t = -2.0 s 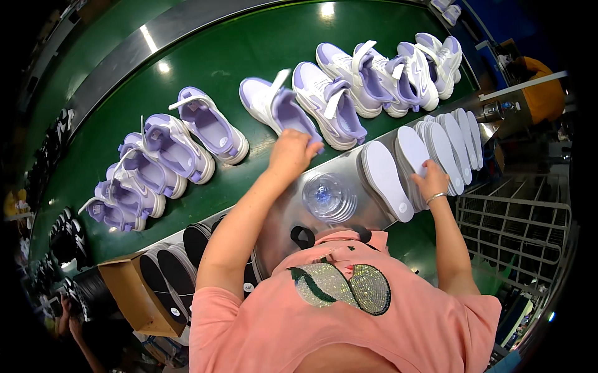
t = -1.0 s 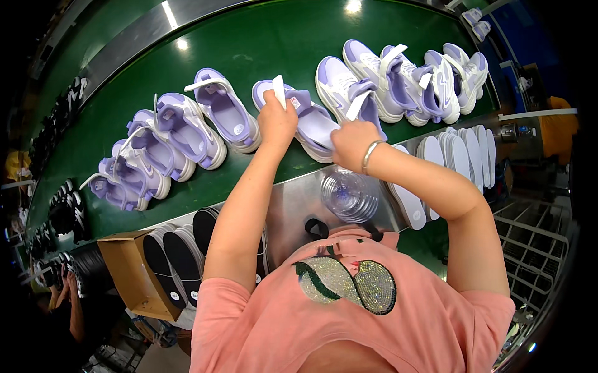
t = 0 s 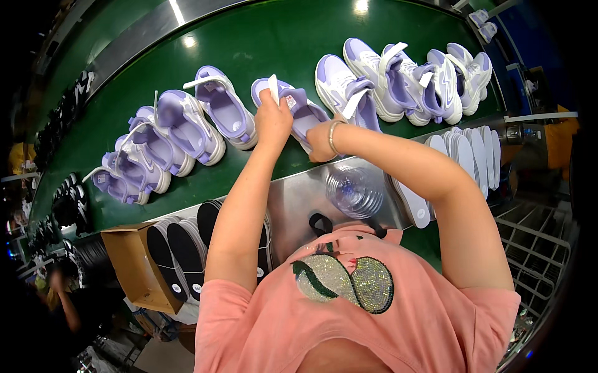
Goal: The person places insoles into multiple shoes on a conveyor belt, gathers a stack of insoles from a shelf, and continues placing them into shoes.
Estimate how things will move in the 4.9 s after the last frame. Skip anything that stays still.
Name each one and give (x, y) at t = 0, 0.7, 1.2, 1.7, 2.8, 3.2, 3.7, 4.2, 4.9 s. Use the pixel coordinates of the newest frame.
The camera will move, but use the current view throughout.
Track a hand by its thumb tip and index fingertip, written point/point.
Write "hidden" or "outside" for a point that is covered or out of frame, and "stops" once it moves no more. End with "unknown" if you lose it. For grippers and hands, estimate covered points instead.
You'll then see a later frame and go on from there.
white and purple sneaker: (292, 114) (265, 99) stops
white and purple sneaker: (346, 93) (346, 93) (329, 110) (327, 110) (326, 109) (327, 111) (329, 110) (315, 89) (315, 89)
white and purple sneaker: (374, 79) (374, 79) (374, 79) (374, 79) (374, 79) (374, 79) (374, 79) (374, 79) (369, 103)
pale lavender insole: (308, 123) (274, 108) stops
pale lavender insole: (416, 205) (413, 173) (387, 131) (355, 117) hidden hidden (347, 120) (338, 113) (323, 103)
pale lavender insole: hidden hidden hidden hidden hidden hidden (458, 151) (457, 159) (411, 124)
left hand: (284, 98)/(270, 94) (336, 86)/(327, 60) (322, 83)/(315, 92) (323, 88)/(313, 94) (317, 91)/(314, 95) (319, 91)/(312, 97) (320, 89)/(311, 90) (376, 63)/(367, 43) (379, 83)/(367, 88)
right hand: (320, 155)/(320, 147) (408, 190)/(419, 177) (401, 156)/(402, 153) (370, 140)/(367, 136) (341, 126)/(338, 125) (342, 133)/(341, 127) (361, 156)/(350, 141) (449, 173)/(458, 165) (402, 120)/(402, 120)

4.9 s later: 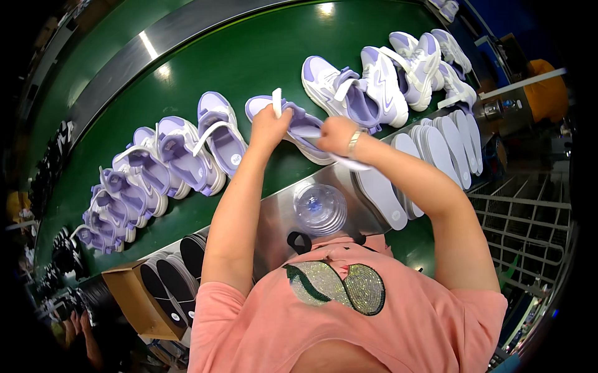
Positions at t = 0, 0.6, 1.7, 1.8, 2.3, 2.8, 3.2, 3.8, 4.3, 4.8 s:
white and purple sneaker: (292, 129) (287, 127) (286, 127) (279, 134) (266, 132) stops
white and purple sneaker: (338, 93) (338, 93) (338, 93) (338, 93) (326, 106) (308, 102) stops
white and purple sneaker: (383, 87) (383, 87) (383, 87) (383, 87) (381, 89) (374, 87) (346, 75) (343, 69) (361, 68) (342, 74)
white and purple sneaker: (422, 71) (422, 71) (422, 71) (422, 71) (416, 52) (430, 33) (443, 28) (514, 52) (390, 74) (390, 74)
white and purple sneaker: (403, 47) (403, 47) (403, 47) (403, 47) (403, 47) (403, 47) (403, 47) (402, 70) (404, 57) (404, 57)
white and purple sneaker: (456, 88) (456, 88) (456, 88) (456, 88) (456, 88) (456, 88) (456, 88) (456, 88) (456, 88) (434, 66)
pale lavender insole: (329, 147) (300, 132) (299, 137) (282, 141) stops
left hand: (290, 109)/(282, 116) (285, 110)/(278, 111) (272, 112)/(265, 110) (259, 116)/(251, 106) (401, 119)/(378, 94) (382, 110)/(366, 87) (372, 100)/(366, 87) (396, 71)/(401, 61) (381, 99)/(375, 85) (360, 125)/(359, 104)
right hand: (322, 143)/(325, 141) (315, 146)/(315, 144) (314, 163)/(308, 153) (337, 125)/(331, 113) (409, 81)/(413, 59) (440, 53)/(440, 37) (453, 46)/(451, 32) (529, 53)/(523, 44) (413, 66)/(408, 56) (451, 74)/(450, 68)

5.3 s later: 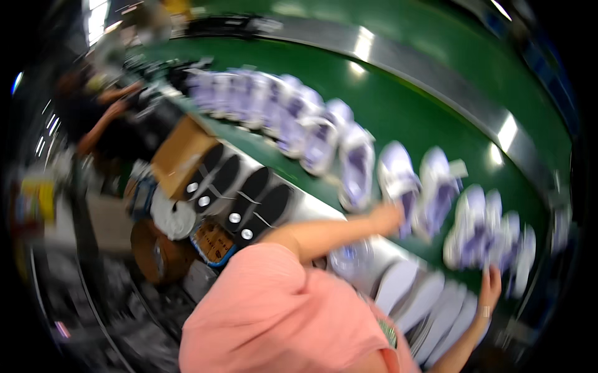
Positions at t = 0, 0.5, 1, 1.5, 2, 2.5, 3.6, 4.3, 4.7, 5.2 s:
white and purple sneaker: (399, 185) (397, 194) (395, 191) (400, 202) (399, 195) (396, 193) (397, 198) (392, 182) stops
white and purple sneaker: (436, 191) (436, 191) (436, 191) (436, 191) (436, 191) (436, 191) (436, 191) (428, 195) (429, 212) (423, 219)
clear plastic bottle: (350, 258) (353, 272) (365, 296) stops
pale lavender insole: (396, 284) (398, 287) (413, 293) (403, 216) hidden hidden (397, 213) (393, 195) stops
pale lavender insole: hidden (442, 294) (442, 294) (442, 294) (442, 294) (442, 294) (442, 294) (446, 302) (448, 308) (436, 252)
left hand: (390, 227)/(392, 222) (355, 259)/(367, 249) (401, 188)/(399, 168) (414, 185)/(409, 187) (407, 193)/(403, 185) (402, 197)/(404, 183) (404, 195)/(404, 182) (423, 236)/(426, 225) (434, 208)/(439, 187) (436, 211)/(431, 205)
right hand: (486, 273)/(489, 266) (382, 303)/(400, 302) (396, 310)/(409, 309) (410, 232)/(409, 232) (397, 216)/(399, 214) (395, 221)/(396, 219) (386, 241)/(390, 227) (428, 315)/(441, 315) (430, 320)/(441, 322) (430, 254)/(432, 255)

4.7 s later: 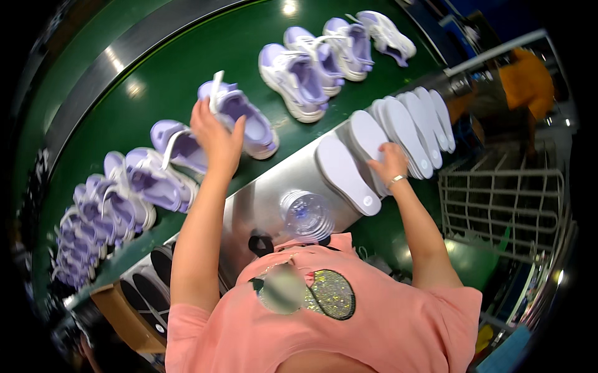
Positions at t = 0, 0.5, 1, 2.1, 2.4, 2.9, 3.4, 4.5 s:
white and purple sneaker: (239, 119) (247, 127) (248, 125) (250, 126) (250, 126) (224, 126) (218, 123) (218, 123)
white and purple sneaker: (292, 82) (292, 82) (292, 82) (292, 82) (292, 82) (287, 82) (276, 105) (272, 109)
white and purple sneaker: (316, 60) (316, 60) (316, 60) (316, 60) (316, 60) (304, 51) (296, 78) (299, 76)
pale lavender insole: (370, 138) (279, 137) (254, 124) (261, 127) (264, 128) (232, 122) stops
pale lavender insole: (349, 175) (349, 175) (349, 175) (349, 175) (349, 175) (349, 175) (349, 175) (284, 106)
left hand: (234, 115)/(211, 99) (242, 111)/(236, 113) (244, 108)/(239, 107) (239, 107)/(234, 108) (239, 107)/(234, 108) (205, 115)/(202, 100) (292, 102)/(265, 84) (264, 83)/(258, 90)
right hand: (372, 162)/(382, 151) (284, 140)/(289, 136) (274, 134)/(273, 125) (277, 134)/(276, 131) (297, 146)/(292, 137) (302, 83)/(306, 73) (326, 112)/(328, 92) (290, 123)/(289, 117)

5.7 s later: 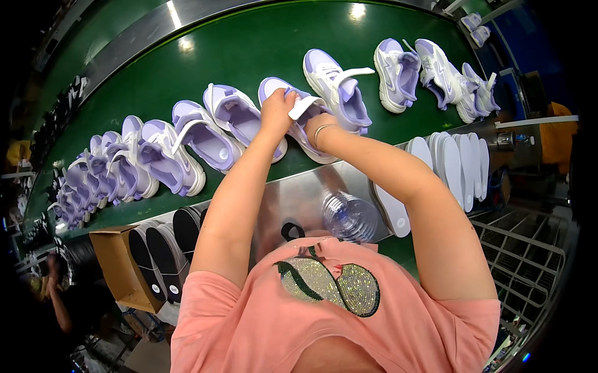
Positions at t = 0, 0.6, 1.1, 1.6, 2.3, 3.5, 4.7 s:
white and purple sneaker: (336, 91) (336, 91) (338, 96) (348, 103) (352, 111) (340, 107) (321, 107)
clear plastic bottle: (349, 216) (349, 216) (349, 216) (349, 216) (349, 216) (349, 216) (352, 200)
pale lavender insole: hidden (312, 129) (296, 129) stops
pale lavender insole: (420, 154) (420, 154) (424, 163) (428, 154) (372, 130) hidden (332, 116)
left hand: (294, 93)/(286, 93) (293, 92)/(289, 95) (348, 98)/(336, 62) (349, 93)/(354, 86) (359, 84)/(349, 91) (351, 84)/(342, 90) (364, 231)/(369, 214)
right hand: (317, 140)/(315, 136) (324, 155)/(318, 146) (418, 185)/(429, 179) (427, 177)/(434, 174) (366, 124)/(367, 121) (357, 124)/(354, 121) (394, 203)/(390, 186)

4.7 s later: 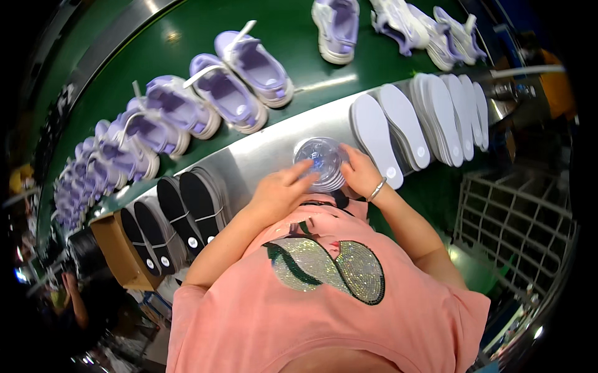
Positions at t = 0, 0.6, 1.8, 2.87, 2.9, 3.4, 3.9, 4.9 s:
white and purple sneaker: (254, 69) (254, 69) (254, 69) (250, 69) (248, 67) (232, 54) (232, 54) hidden
white and purple sneaker: (336, 28) (336, 28) (336, 28) (336, 28) (336, 28) (335, 26) (318, 126) hidden
white and purple sneaker: (400, 22) (400, 22) (400, 22) (388, 16) (387, 15) (373, 32) (347, 97) hidden
clear plastic bottle: (320, 164) (137, 250) (149, 250) (149, 250) (149, 250) (149, 250) hidden hidden
left hand: (307, 197)/(309, 178) (148, 258)/(145, 261) (234, 241)/(231, 234) (265, 103)/(261, 84) (263, 100)/(262, 82) (330, 63)/(326, 51) (323, 166)/(315, 160) (425, 270)/(428, 269)
right hand: (348, 164)/(344, 145) (372, 215)/(373, 210) (365, 315)/(361, 312) (393, 41)/(405, 23) (394, 39)/(406, 22) (379, 46)/(375, 46) (358, 124)/(354, 126) (390, 296)/(390, 292)

